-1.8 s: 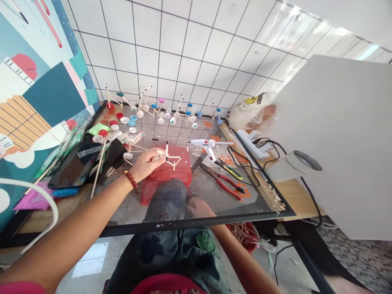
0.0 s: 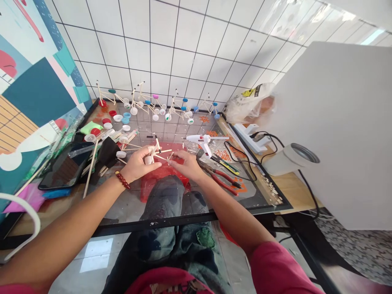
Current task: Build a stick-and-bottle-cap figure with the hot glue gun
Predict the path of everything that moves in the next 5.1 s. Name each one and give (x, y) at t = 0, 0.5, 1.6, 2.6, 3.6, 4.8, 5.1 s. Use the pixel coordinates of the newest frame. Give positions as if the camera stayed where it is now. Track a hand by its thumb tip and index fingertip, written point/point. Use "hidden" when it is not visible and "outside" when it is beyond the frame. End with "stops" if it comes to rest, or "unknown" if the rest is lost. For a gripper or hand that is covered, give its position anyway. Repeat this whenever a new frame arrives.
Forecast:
white hot glue gun: (203, 141) (203, 141) (203, 141) (203, 141) (200, 140) (199, 160) (200, 158)
left hand: (161, 163)/(161, 151) (157, 158)/(159, 154) (159, 157)/(160, 156) (163, 154)/(163, 155) stops
right hand: (168, 162)/(167, 158) (169, 160)/(168, 159) (169, 159)/(168, 159) (170, 157)/(168, 159) (195, 146)/(198, 144) (193, 166)/(192, 161) (193, 165)/(192, 161)

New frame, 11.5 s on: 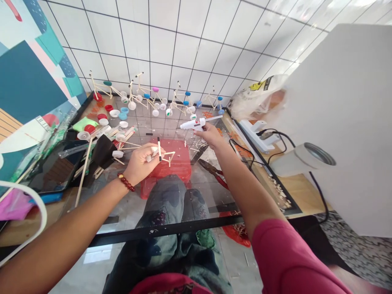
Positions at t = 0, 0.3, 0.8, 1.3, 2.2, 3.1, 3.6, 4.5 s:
left hand: (161, 154)/(164, 157) (162, 155)/(164, 156) (162, 155)/(164, 154) (163, 155)/(163, 156) (163, 155)/(164, 156) (164, 160)/(164, 156) (163, 167)/(161, 143) (164, 157)/(165, 156)
right hand: (193, 133)/(193, 128) (205, 136)/(209, 126) (176, 159)/(174, 153) (173, 158)/(171, 158) (181, 159)/(171, 153) (169, 167)/(169, 161) (169, 167)/(170, 156) (173, 158)/(170, 159)

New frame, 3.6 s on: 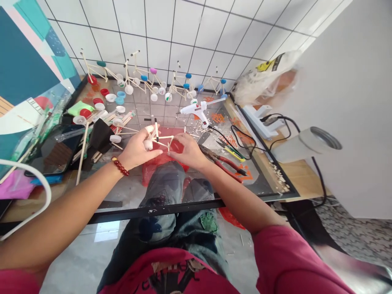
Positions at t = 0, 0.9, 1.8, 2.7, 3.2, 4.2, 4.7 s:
white hot glue gun: (197, 110) (197, 110) (197, 110) (196, 109) (213, 120) (202, 141) (203, 139)
left hand: (161, 151)/(159, 127) (162, 141)/(163, 140) (161, 140)/(162, 139) (160, 142)/(161, 143) (160, 139)/(160, 139) stops
right hand: (168, 152)/(168, 141) (171, 143)/(168, 144) (180, 143)/(181, 141) (193, 118)/(198, 115) (205, 129)/(208, 122) (200, 149)/(201, 142) (199, 147)/(202, 140)

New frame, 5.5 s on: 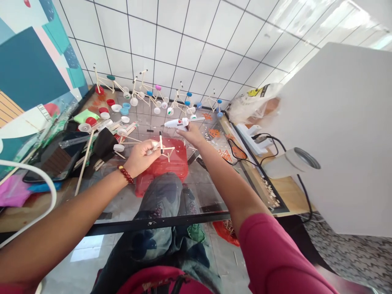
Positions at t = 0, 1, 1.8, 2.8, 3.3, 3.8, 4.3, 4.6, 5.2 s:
right hand: (175, 130)/(177, 124) (171, 153)/(169, 156) (171, 153)/(168, 155) (170, 153)/(167, 153) (170, 154)/(167, 152) (170, 159)/(170, 143) (169, 163)/(171, 141) stops

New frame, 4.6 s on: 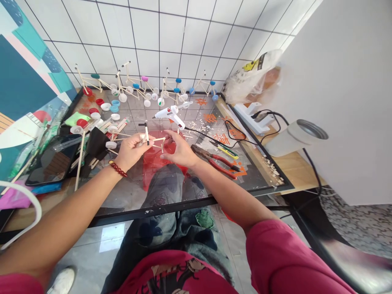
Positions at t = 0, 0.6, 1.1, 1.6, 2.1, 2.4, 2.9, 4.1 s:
stick frame with two white bottle caps: (115, 138) (115, 138) (115, 138) (115, 138) (115, 138) (115, 138) (115, 138) (128, 79)
right hand: (161, 157)/(162, 132) (162, 156)/(162, 131) (162, 154)/(163, 133) (163, 154)/(162, 133) (182, 151)/(180, 139) (212, 157)/(209, 151) (134, 120)/(128, 123) (139, 82)/(131, 85)

